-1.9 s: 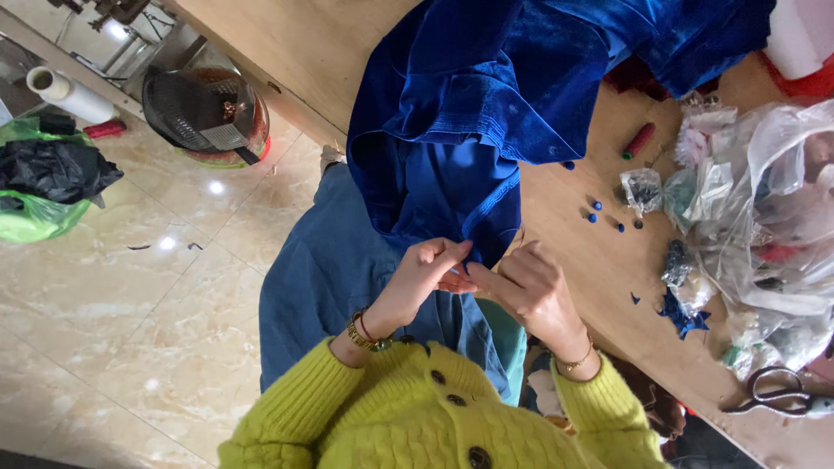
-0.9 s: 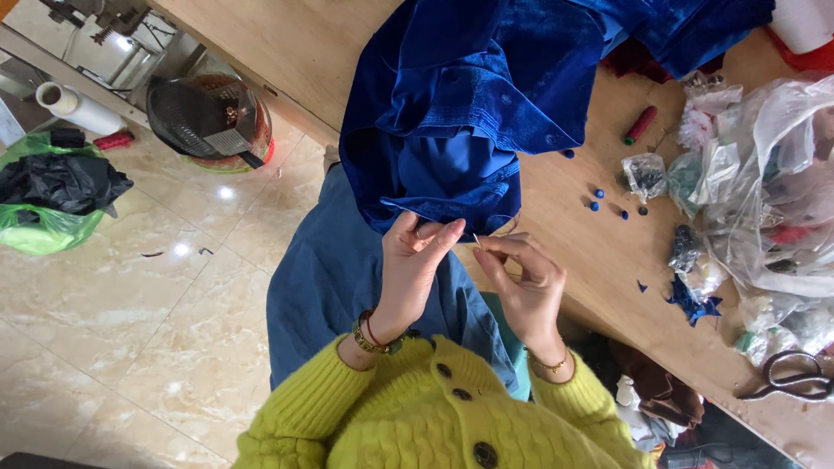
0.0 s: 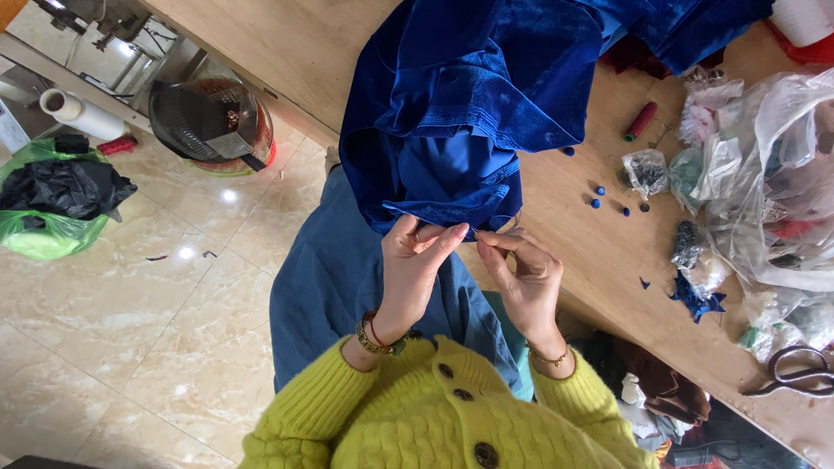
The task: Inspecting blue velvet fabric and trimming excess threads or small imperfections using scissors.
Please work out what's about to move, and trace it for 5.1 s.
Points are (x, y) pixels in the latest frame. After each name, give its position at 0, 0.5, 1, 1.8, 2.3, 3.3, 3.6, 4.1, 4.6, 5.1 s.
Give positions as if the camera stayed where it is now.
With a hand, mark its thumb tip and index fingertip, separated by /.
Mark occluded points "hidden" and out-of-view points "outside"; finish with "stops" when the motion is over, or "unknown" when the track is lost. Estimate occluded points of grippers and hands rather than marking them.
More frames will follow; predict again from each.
sewing needle with thread: (476, 234) (476, 233) (475, 231) (480, 229) (487, 235) (510, 238) (562, 228) (734, 225) (614, 229) (485, 233)
left hand: (456, 237)/(443, 219) (464, 229)/(449, 210) (464, 227)/(448, 210) (470, 235)/(452, 215) (474, 238)/(458, 220) (458, 226)/(441, 208) (457, 230)/(440, 210) (458, 226)/(414, 240) (462, 227)/(445, 210) (466, 228)/(449, 216)
right hand: (478, 245)/(479, 234) (480, 241)/(482, 231) (480, 238)/(480, 229) (484, 236)/(496, 226) (489, 238)/(483, 247) (523, 222)/(530, 205) (603, 211)/(590, 213) (824, 247)/outside outside (487, 244)/(491, 236)

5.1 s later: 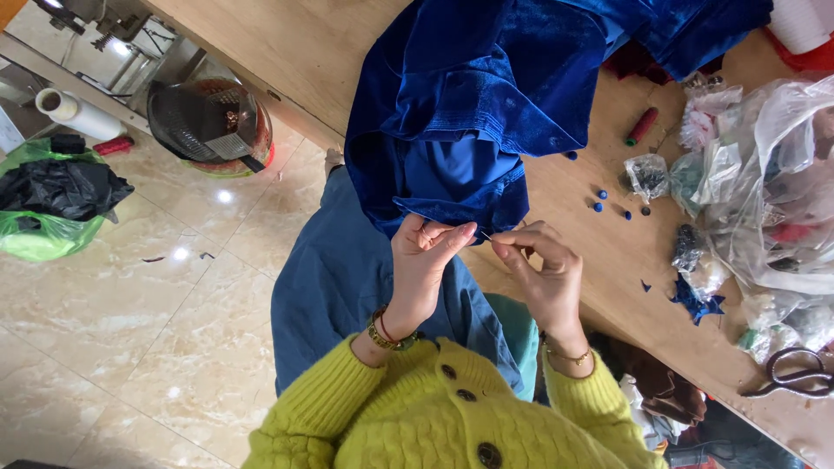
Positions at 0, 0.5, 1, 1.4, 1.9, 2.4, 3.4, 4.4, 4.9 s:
sewing needle with thread: (486, 236) (485, 233) (486, 235) (487, 235) (490, 236) (482, 234) (489, 235) (761, 249) hidden
left hand: (467, 230)/(450, 219) (470, 234)/(454, 221) (472, 236)/(454, 214) (470, 234)/(455, 207) (474, 238)/(457, 215) (474, 241)/(460, 219) (462, 227)/(444, 210) (458, 219)/(417, 234) (480, 227)/(463, 207)
right hand: (489, 247)/(493, 238) (492, 243)/(495, 236) (492, 241)/(492, 236) (494, 240)/(493, 235) (496, 238)/(505, 229) (484, 241)/(484, 232) (493, 235)/(511, 213) outside (813, 434)/(803, 438)

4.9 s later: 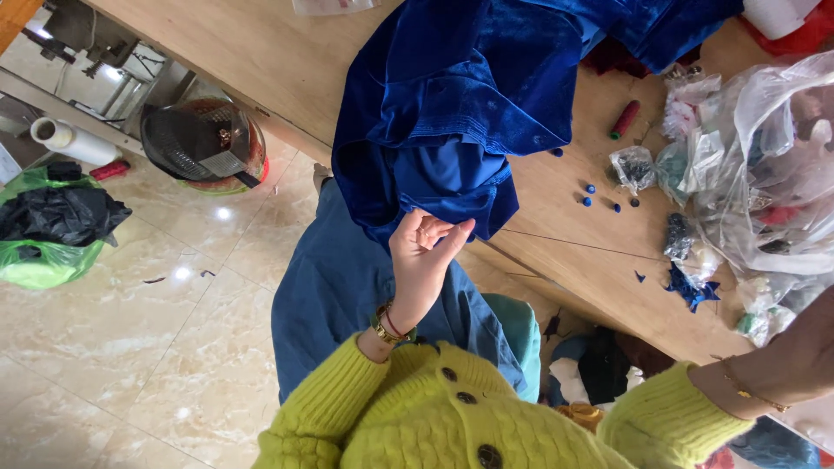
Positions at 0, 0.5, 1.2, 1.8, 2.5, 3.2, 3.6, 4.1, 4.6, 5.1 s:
blue velvet garment: (453, 103) (466, 100) (476, 90) (463, 102) (455, 114) (455, 114) (455, 114) (455, 114) (470, 90) (458, 89)
large metal scissors: (802, 360) (802, 360) outside outside (560, 337) (549, 339) (553, 338) (593, 333) outside outside
sewing needle with thread: hidden hidden hidden hidden (466, 262) (473, 267) (473, 268) (491, 250) (497, 161) (504, 210)
left hand: (466, 230)/(447, 212) (472, 231)/(461, 245) (480, 246)/(461, 224) (493, 260)/(482, 242) (469, 270)/(478, 276) (474, 278)/(472, 292) (474, 279)/(474, 294) (493, 260)/(492, 259) (497, 154)/(497, 167) (505, 210)/(497, 222)
right hand: (807, 416)/(798, 421) (752, 390)/(694, 370) (781, 366)/(823, 376) outside (582, 364)/(529, 341) (574, 365)/(516, 346) (568, 367)/(516, 343) (597, 364)/(566, 346) outside (810, 359)/outside

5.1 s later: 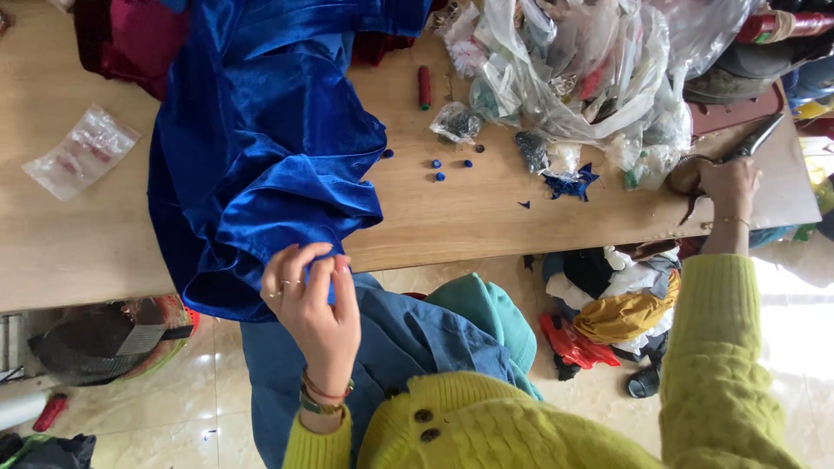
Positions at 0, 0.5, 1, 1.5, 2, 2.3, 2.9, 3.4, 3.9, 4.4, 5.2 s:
large metal scissors: (732, 156) (718, 147) (656, 191) stops
sewing needle with thread: (339, 257) (362, 244) (351, 253) (340, 262) (346, 263) (348, 260) (344, 264) (341, 263) (360, 263) (360, 253) (314, 262)
left hand: (338, 259)/(344, 269) (353, 263)/(371, 266) (345, 267)/(352, 283) (341, 270)/(351, 293) (339, 271)/(347, 275) (343, 266)/(344, 268) (335, 262)/(334, 265) (332, 264)/(332, 268) (351, 269)/(355, 271) (356, 269)/(357, 268) (308, 266)/(310, 267)
right hand: (697, 165)/(738, 163) (691, 147)/(703, 151) (402, 243)/(394, 231) (355, 250)/(351, 243) (358, 254)/(355, 249) (357, 253)/(353, 250) (357, 261)/(353, 243) (350, 257)/(348, 255) (367, 252)/(354, 257) (362, 252)/(360, 249) (351, 273)/(341, 249)

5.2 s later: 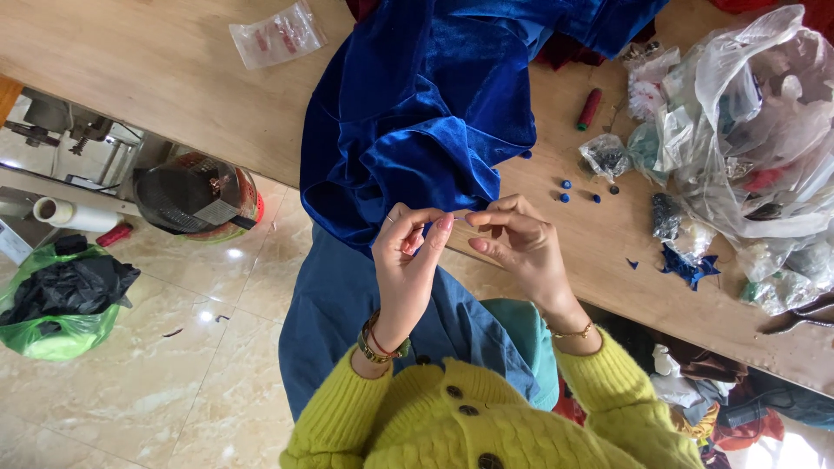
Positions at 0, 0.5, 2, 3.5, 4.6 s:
sewing needle with thread: (456, 218) (449, 233) (471, 252) (490, 248) (506, 232)
left hand: (451, 218)/(449, 220) (441, 224)/(439, 225) (466, 263)/(460, 264) (479, 242)/(481, 248) (496, 239)/(502, 236)
right hand: (469, 243)/(471, 218) (447, 236)/(462, 221) (475, 240)/(482, 249) (486, 258)/(509, 259) (518, 220)/(543, 203)

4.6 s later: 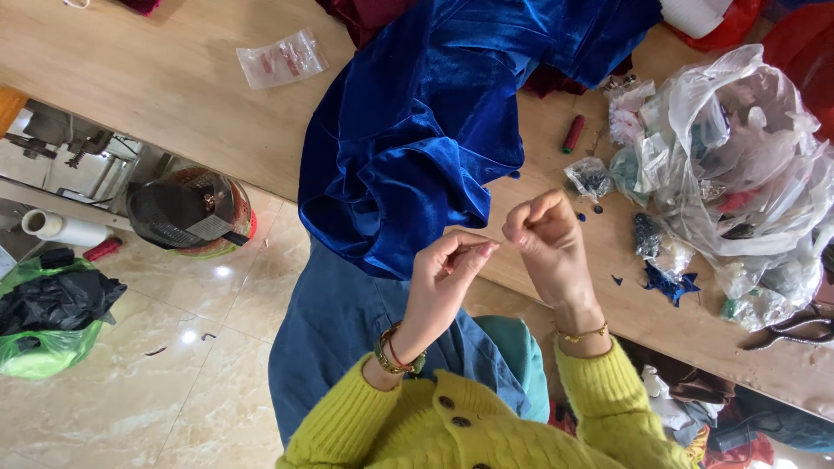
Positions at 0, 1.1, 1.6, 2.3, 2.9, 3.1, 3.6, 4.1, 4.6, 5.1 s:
large metal scissors: (795, 334) (795, 334) outside outside (587, 292) (583, 291) (582, 291) (583, 292) (800, 320) outside
sewing needle with thread: (499, 242) (531, 262) (519, 261) (542, 247) (529, 248) (531, 249) (529, 246) (533, 247) (561, 248) (561, 268)
left hand: (490, 248)/(495, 246) (519, 266)/(525, 263) (510, 265)/(514, 261) (532, 251)/(537, 248) (542, 245)/(542, 249) (548, 247)/(550, 247) (539, 249)/(532, 254) (543, 248)/(539, 254) (552, 252)/(558, 248) (550, 271)/(556, 269)
right hand: (510, 232)/(534, 216) (783, 319)/(813, 318) (798, 333)/outside outside (557, 322)/(598, 270) (550, 321)/(592, 269) (550, 319)/(591, 270) (550, 320)/(590, 271) (749, 328)/(781, 323) (833, 342)/outside

